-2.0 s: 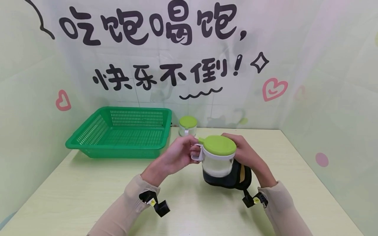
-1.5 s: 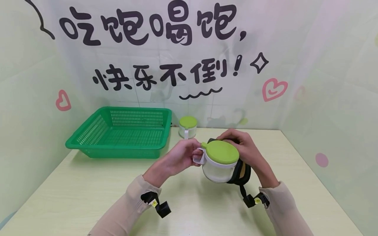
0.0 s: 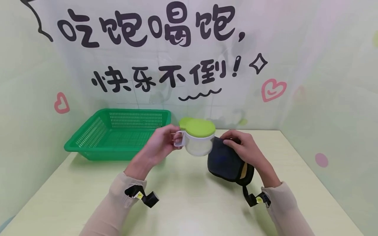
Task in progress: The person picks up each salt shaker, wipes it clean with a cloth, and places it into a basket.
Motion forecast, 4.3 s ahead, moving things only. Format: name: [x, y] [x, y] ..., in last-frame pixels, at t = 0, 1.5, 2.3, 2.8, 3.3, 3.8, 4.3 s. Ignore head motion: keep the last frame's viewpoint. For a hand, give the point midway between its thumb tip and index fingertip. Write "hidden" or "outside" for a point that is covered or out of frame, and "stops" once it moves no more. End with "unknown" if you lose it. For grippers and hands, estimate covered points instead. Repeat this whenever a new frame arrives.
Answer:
clear salt jar with green lid: [199, 137] [127, 129] [125, 127] stops
dark folded cleaning cloth: [229, 161] [233, 160] [232, 160] [234, 157] stops
left hand: [171, 132] [117, 119] [114, 125] unknown
right hand: [217, 140] [222, 136] [220, 137] [226, 134] [225, 136] stops

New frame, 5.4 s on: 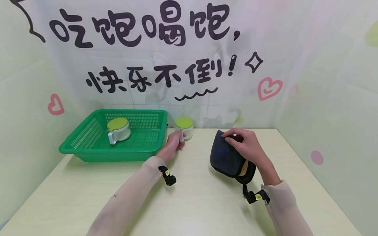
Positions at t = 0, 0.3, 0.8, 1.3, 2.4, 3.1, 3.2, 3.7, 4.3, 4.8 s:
clear salt jar with green lid: [184, 128] [185, 129] [192, 133] [201, 133] [200, 131] [200, 131] [200, 131] [201, 132] stops
dark folded cleaning cloth: [230, 157] [230, 156] [228, 157] [222, 164] [220, 169] [222, 168] [221, 169] [219, 163] [224, 169] [222, 163]
left hand: [179, 134] [179, 135] [185, 140] [191, 143] [190, 141] stops
right hand: [218, 138] [219, 137] [213, 139] [205, 145] [201, 150] [202, 150] [202, 151] [204, 144] [204, 152] [207, 144]

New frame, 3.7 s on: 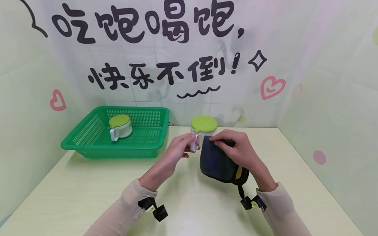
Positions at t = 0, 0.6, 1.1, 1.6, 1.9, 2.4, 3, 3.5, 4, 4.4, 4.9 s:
dark folded cleaning cloth: [221, 161] [226, 168] [225, 161] [229, 169] [227, 163] [230, 170] [229, 162] [232, 169] [230, 161] [232, 168] [231, 164]
right hand: [207, 143] [206, 150] [210, 143] [208, 151] [210, 144] [210, 151] [213, 143] [211, 150] [214, 142] [211, 149] [214, 145]

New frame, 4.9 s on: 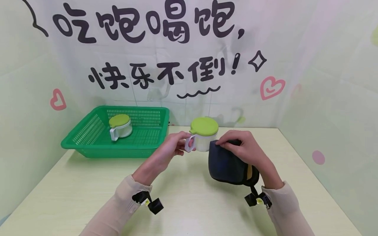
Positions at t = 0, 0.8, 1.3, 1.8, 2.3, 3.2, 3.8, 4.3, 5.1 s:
clear salt jar with green lid: [204, 134] [204, 135] [205, 136] [205, 136] [205, 136] [206, 137] [208, 140] [207, 139] [210, 142]
dark folded cleaning cloth: [231, 163] [234, 169] [234, 161] [238, 167] [237, 161] [234, 157] [234, 157] [234, 164] [233, 163]
right hand: [214, 144] [213, 150] [218, 141] [217, 147] [220, 141] [220, 133] [220, 133] [216, 139] [218, 137]

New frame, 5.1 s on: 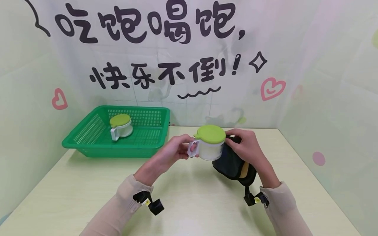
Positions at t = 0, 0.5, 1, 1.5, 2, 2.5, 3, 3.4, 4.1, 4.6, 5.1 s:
clear salt jar with green lid: [210, 142] [212, 146] [213, 147] [215, 150] [215, 151] [217, 154] [217, 155] [219, 158] [216, 154] [209, 143] [196, 129]
dark folded cleaning cloth: [233, 163] [236, 160] [234, 165] [236, 161] [229, 173] [229, 173] [220, 179] [224, 180] [219, 180] [225, 166] [232, 154]
left hand: [188, 144] [189, 146] [188, 145] [189, 146] [189, 145] [189, 148] [188, 148] [189, 151] [187, 148] [181, 142] [171, 131]
right hand: [218, 137] [219, 135] [218, 139] [218, 135] [216, 146] [213, 141] [210, 151] [210, 143] [207, 148] [214, 138] [225, 131]

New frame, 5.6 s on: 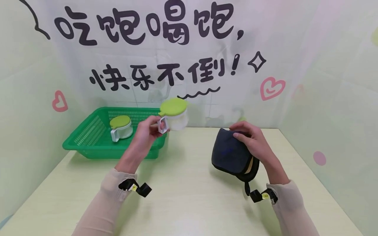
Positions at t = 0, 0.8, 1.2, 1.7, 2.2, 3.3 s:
clear salt jar with green lid: [175, 115] [153, 115] [148, 118] [148, 125] [147, 125] hidden
left hand: [156, 123] [139, 118] [137, 115] [137, 120] [137, 125] unknown

